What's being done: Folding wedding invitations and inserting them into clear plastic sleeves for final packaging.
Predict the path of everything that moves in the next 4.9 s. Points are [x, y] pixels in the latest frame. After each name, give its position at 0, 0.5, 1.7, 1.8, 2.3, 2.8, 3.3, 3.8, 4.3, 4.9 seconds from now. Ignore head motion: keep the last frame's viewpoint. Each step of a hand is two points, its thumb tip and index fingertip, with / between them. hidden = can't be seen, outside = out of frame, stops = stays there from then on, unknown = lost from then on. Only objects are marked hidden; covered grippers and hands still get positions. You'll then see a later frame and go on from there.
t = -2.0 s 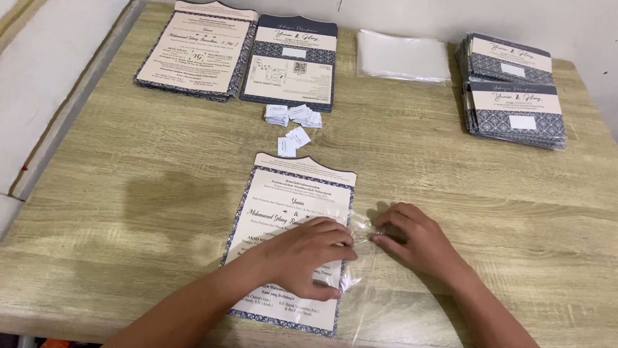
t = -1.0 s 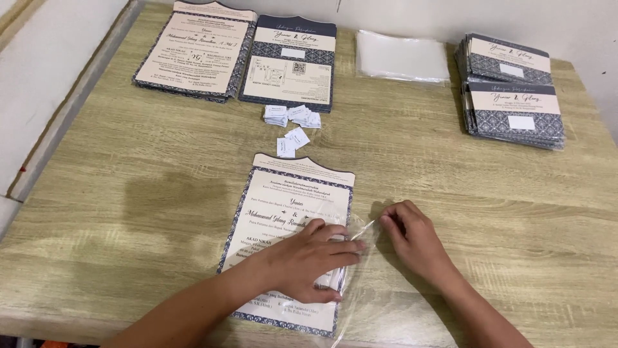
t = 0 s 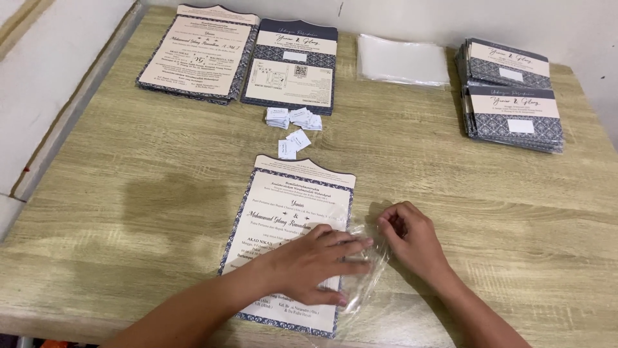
clear plastic sleeve: [350, 275] [353, 264] [366, 284] [367, 284] [366, 287] [367, 290] [365, 289] [369, 284] [371, 289] [365, 289]
left hand: [345, 302]/[368, 267] [347, 272]/[351, 248] [340, 284]/[355, 262] [339, 285]/[354, 263] [341, 283]/[356, 261] [343, 286]/[362, 267] [342, 288]/[362, 270] [342, 293]/[362, 272] [343, 293]/[362, 270] [341, 298]/[359, 271]
right hand: [381, 221]/[379, 223] [389, 224]/[376, 222] [397, 232]/[394, 220] [400, 233]/[398, 218] [411, 212]/[410, 203] [368, 234]/[370, 234] [375, 232]/[381, 233] [383, 222]/[389, 226] [382, 231]/[383, 221] [401, 212]/[397, 215]

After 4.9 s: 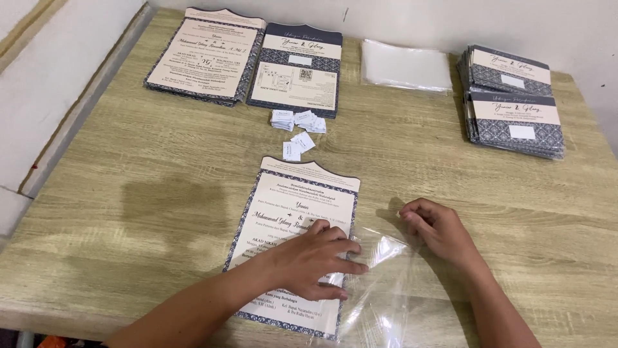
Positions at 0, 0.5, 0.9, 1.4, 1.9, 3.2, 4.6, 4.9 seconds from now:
navy and cream wedding invitation: [291, 246] [291, 246] [291, 246] [291, 246] [291, 246] [290, 243] [309, 258] [319, 255]
clear plastic sleeve: [369, 290] [368, 284] [372, 284] [383, 276] [399, 260] [436, 226] [436, 199] [436, 199]
left hand: [345, 299]/[363, 273] [340, 238]/[349, 238] [338, 251]/[354, 231] [342, 240]/[347, 215] [333, 231]/[350, 221] [312, 206]/[317, 194] [303, 213]/[298, 195] [310, 215]/[311, 190]
right hand: [406, 215]/[401, 217] [401, 225]/[397, 217] [399, 221]/[392, 217] [383, 260]/[383, 237] [402, 235]/[392, 224] [385, 237]/[380, 217] [351, 298]/[342, 258] [342, 329]/[329, 268]

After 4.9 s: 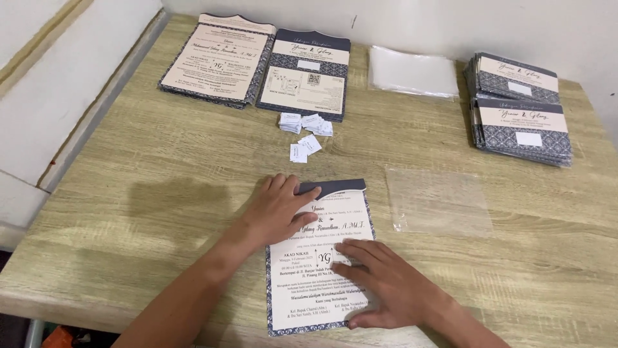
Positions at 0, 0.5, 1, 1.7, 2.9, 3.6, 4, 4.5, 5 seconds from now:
navy and cream wedding invitation: [323, 254] [324, 256] [325, 242] [335, 251] [338, 255] [338, 251] [341, 287] [316, 227] [346, 231]
left hand: [315, 215]/[317, 191] [331, 225]/[329, 192] [328, 235]/[336, 204] [321, 213]/[332, 210] [326, 240]/[317, 215] [327, 229]/[327, 220] [345, 251]/[338, 248] [295, 204]/[286, 207] [318, 209]/[318, 212]
right hand: [345, 327]/[333, 267] [343, 327]/[332, 274] [356, 277]/[369, 241] [374, 254]/[366, 242] [370, 249]/[364, 240] [359, 253]/[361, 232] [353, 254]/[358, 250] [412, 218]/[408, 222] [389, 236]/[387, 231]

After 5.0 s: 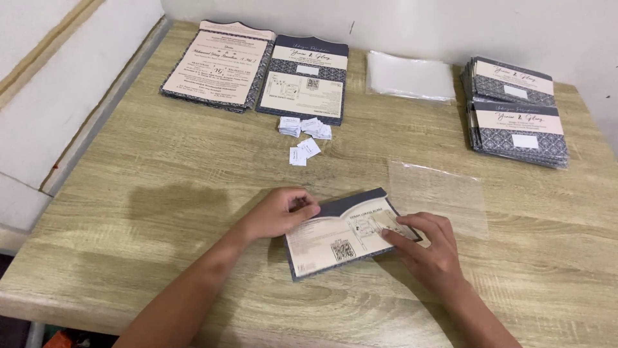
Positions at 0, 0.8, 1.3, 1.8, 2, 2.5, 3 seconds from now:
navy and cream wedding invitation: [346, 233] [354, 224] [335, 207] [335, 210] [333, 211] [323, 210] [324, 211]
left hand: [318, 211]/[318, 214] [332, 244]/[344, 246] [307, 231]/[305, 230] [301, 232]/[296, 237] [300, 251]/[291, 235] [297, 192]/[299, 187] [314, 207]/[309, 175]
right hand: [388, 238]/[386, 233] [358, 253]/[358, 244] [386, 237]/[389, 234] [384, 241]/[386, 237] [383, 247]/[385, 237] [413, 214]/[406, 203] [404, 225]/[397, 210]

